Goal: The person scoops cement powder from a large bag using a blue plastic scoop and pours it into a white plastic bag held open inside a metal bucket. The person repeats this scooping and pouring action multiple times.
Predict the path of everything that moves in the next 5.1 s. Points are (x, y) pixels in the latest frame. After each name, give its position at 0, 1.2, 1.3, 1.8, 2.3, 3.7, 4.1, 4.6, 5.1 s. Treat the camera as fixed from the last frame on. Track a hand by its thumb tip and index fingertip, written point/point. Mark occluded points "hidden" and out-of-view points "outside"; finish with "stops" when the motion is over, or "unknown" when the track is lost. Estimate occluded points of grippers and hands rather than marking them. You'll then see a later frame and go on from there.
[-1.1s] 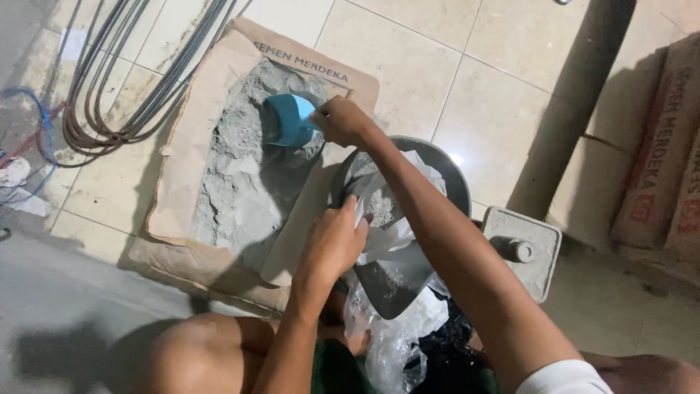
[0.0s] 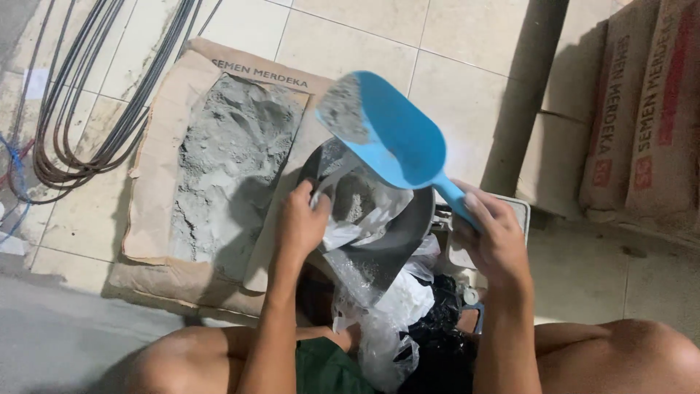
blue plastic scoop: (396, 140) (438, 208) (434, 207) (436, 208) (437, 209) (429, 210) (425, 212) (428, 205) (425, 167)
white plastic bag of cement: (359, 201) (345, 196) stops
left hand: (323, 198)/(319, 203) (365, 249)/(364, 256) (373, 246)/(373, 248) (365, 223)/(346, 203) (318, 212)/(308, 217) (319, 193)/(311, 192) (316, 196)/(304, 181) (313, 194)/(307, 186) (315, 207)/(282, 184)
right hand: (467, 197)/(448, 182) (515, 267)/(506, 239) (507, 267)/(499, 238) (503, 268)/(499, 236) (506, 272)/(505, 239) (493, 270)/(491, 237) (489, 271)/(486, 241) (497, 264)/(492, 237) (495, 242)/(479, 215)

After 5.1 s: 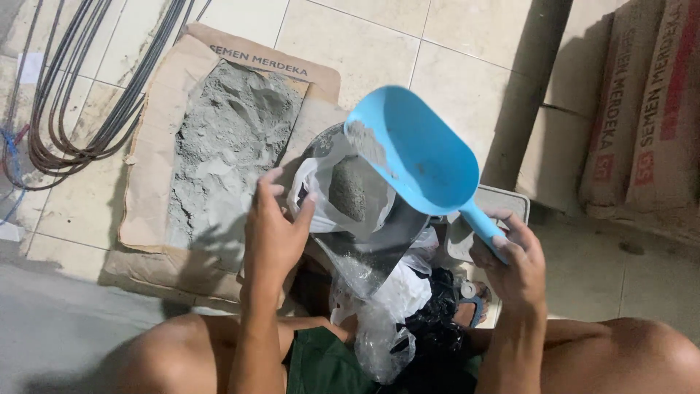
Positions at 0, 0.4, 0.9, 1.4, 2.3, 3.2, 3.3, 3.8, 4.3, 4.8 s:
blue plastic scoop: (424, 160) (393, 160) (427, 159) (435, 158) (424, 170) (439, 177) (437, 183) (458, 150) (389, 102) (425, 83)
white plastic bag of cement: (346, 189) (347, 204) (344, 199) (335, 199) (352, 202) (352, 202) (353, 200) (365, 196) (363, 177) (372, 191)
left hand: (312, 198)/(279, 174) (319, 204)/(307, 194) (311, 201)/(307, 191) (388, 225)/(367, 240) (348, 206)/(290, 169) (323, 214)/(327, 193) (323, 212)/(321, 180) (339, 212)/(310, 173) (379, 206)/(377, 190) (334, 217)/(350, 199)
right hand: (493, 236)/(478, 209) (502, 170)/(473, 156) (562, 152)/(514, 140) (575, 141)/(528, 136) (560, 149)/(509, 144) (565, 190)/(520, 169) (551, 200)/(515, 185) (608, 173)/(563, 156) (491, 169)/(469, 143) (503, 172)/(494, 144)

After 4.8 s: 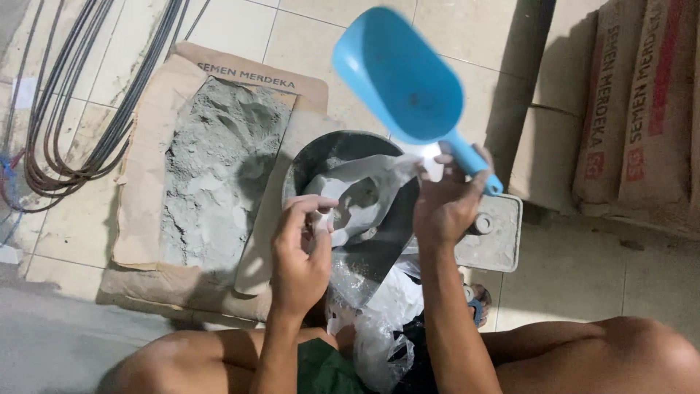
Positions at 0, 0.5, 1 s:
blue plastic scoop: (408, 88) (363, 99) (395, 128)
left hand: (321, 224)/(335, 206) (356, 209)/(321, 208) (317, 160)/(316, 163)
right hand: (490, 173)/(480, 145) (475, 192)/(458, 159) (470, 207)/(462, 182)

